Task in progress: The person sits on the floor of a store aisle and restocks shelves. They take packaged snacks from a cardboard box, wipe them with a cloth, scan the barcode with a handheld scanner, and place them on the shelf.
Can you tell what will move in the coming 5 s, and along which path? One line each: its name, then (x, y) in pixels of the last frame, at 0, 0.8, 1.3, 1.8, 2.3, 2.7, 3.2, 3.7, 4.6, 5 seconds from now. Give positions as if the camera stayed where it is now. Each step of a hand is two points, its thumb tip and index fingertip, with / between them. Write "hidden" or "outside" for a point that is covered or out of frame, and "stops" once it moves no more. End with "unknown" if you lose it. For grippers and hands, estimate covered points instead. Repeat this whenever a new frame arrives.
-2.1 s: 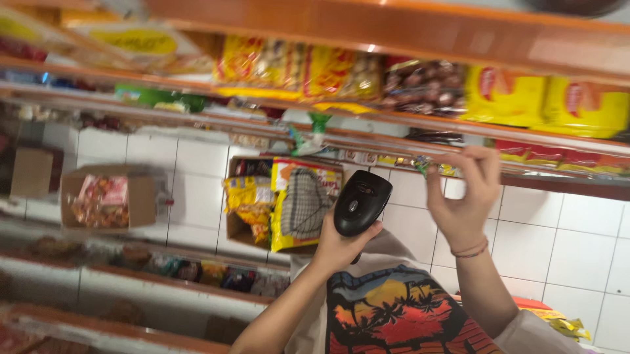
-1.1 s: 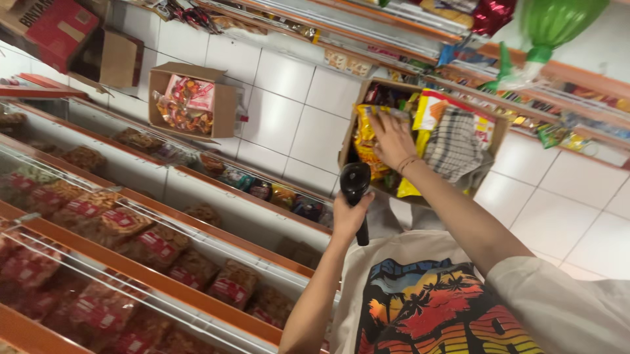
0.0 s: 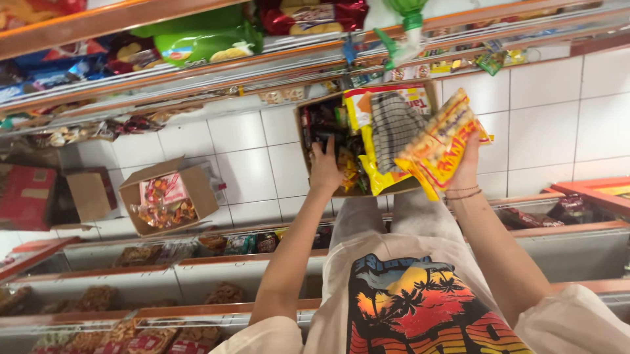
black handheld barcode scanner: (326, 138) (360, 163) stops
yellow Gangsar peanut bag: (442, 144) (558, 140) (596, 146) outside outside outside outside outside outside outside
olive green cloth: (428, 136) (442, 128) (454, 140) outside outside outside outside outside (628, 152) outside
left hand: (341, 170)/(330, 134) (439, 157)/(438, 149) (449, 144)/(441, 142) outside outside outside outside outside (615, 166)/(603, 124) outside
right hand: (475, 131)/(446, 114) (570, 140)/(576, 113) outside/(613, 109) outside outside outside outside outside outside outside

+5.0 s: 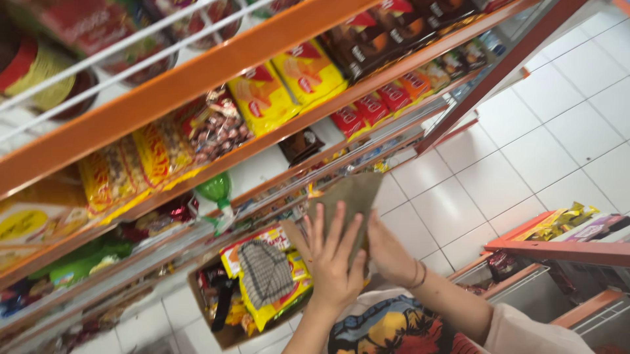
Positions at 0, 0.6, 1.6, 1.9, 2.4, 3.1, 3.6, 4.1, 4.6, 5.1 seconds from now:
yellow Gangsar peanut bag: (320, 195) (339, 199) (331, 273) (314, 266) (310, 265) (298, 210) (293, 215) (275, 209) (308, 244) (299, 243)
olive green cloth: (346, 208) (336, 268) (237, 294) stops
checkered cloth: (265, 272) (265, 272) (267, 248) (275, 293) (200, 286) (246, 278) (230, 271) (255, 280) (142, 294) (127, 310)
left hand: (363, 248)/(358, 216) (315, 296)/(316, 272) (282, 252)/(265, 246) (296, 314)/(280, 271) (255, 282)/(235, 253) (280, 265)/(248, 257) (322, 278)/(272, 259) (314, 270)/(311, 264) (255, 275)/(219, 270) (233, 286)/(206, 286)
right hand: (364, 218)/(346, 204) (373, 158)/(335, 155) (356, 249)/(341, 237) (313, 274)/(316, 247) (317, 268)/(303, 250) (344, 169)/(309, 147) (301, 203)/(295, 175) (300, 202)/(284, 201) (288, 209)/(270, 213) (276, 216)/(261, 224)

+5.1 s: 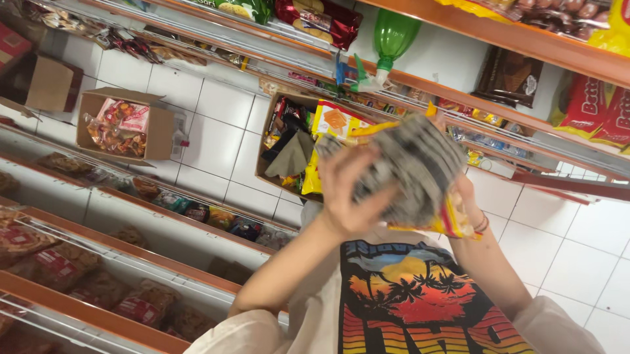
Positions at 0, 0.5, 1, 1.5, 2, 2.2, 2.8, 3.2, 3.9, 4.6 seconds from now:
black handheld barcode scanner: (288, 131) (288, 131) (309, 136) (316, 122) (358, 201) (391, 231) (293, 193) (319, 202) (362, 188) (393, 76)
yellow Gangsar peanut bag: (438, 202) (420, 176) (399, 191) (394, 173) (439, 161) (430, 159) (420, 189) (419, 205) (453, 121) (476, 17)
checkered cloth: (408, 172) (333, 138) (342, 184) stops
left hand: (399, 198)/(395, 182) (349, 154)/(334, 142) (309, 156)/(300, 139) (320, 136)/(314, 126) (346, 246)/(356, 205) (374, 269)/(378, 228) (320, 242)/(331, 174) (318, 251)/(342, 186) (385, 226)/(376, 154) (429, 103)/(419, 62)
right hand: (447, 161)/(419, 150) (448, 177)/(429, 172) (418, 205)/(396, 159) (414, 192)/(401, 163) (406, 178)/(475, 145) (448, 174)/(478, 145) (416, 200)/(436, 192) (408, 221)/(385, 221) (439, 175)/(488, 106) (489, 51)/outside

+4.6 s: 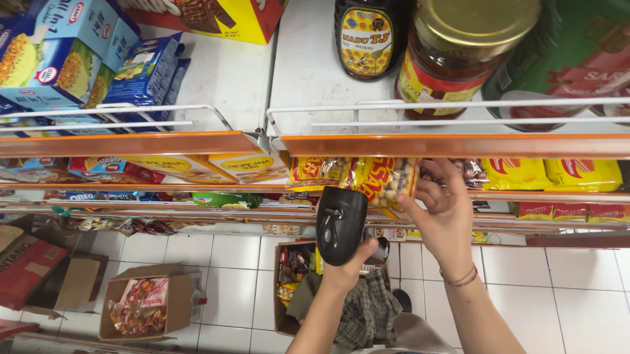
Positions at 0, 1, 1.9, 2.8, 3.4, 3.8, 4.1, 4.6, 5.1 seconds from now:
black handheld barcode scanner: (341, 225) (325, 248) (288, 307) (270, 308) (251, 322) (252, 329) (248, 325) (252, 318) (248, 317)
yellow Gangsar peanut bag: (382, 179) (403, 157) hidden hidden hidden hidden hidden hidden hidden
yellow Gangsar peanut bag: (288, 293) (288, 293) (288, 293) (288, 293) (288, 293) (289, 274) (283, 286) (280, 291) (275, 305)
checkered cloth: (369, 308) (369, 308) (369, 308) (332, 240) (339, 245) stops
left hand: (374, 240)/(357, 210) (355, 262)/(344, 244) (306, 317)/(301, 313) (285, 319)/(279, 312) (269, 328)/(265, 331) (268, 333)/(264, 336) (266, 329)/(262, 333) (268, 325)/(267, 325) (257, 327)/(263, 309)
right hand: (400, 199)/(428, 158) (399, 227)/(404, 214) (320, 302)/(319, 279) (333, 268)/(322, 247) (304, 312)/(305, 310) (309, 303)/(310, 303) (312, 304)/(308, 300) (308, 312)/(307, 307) (312, 284)/(311, 281)

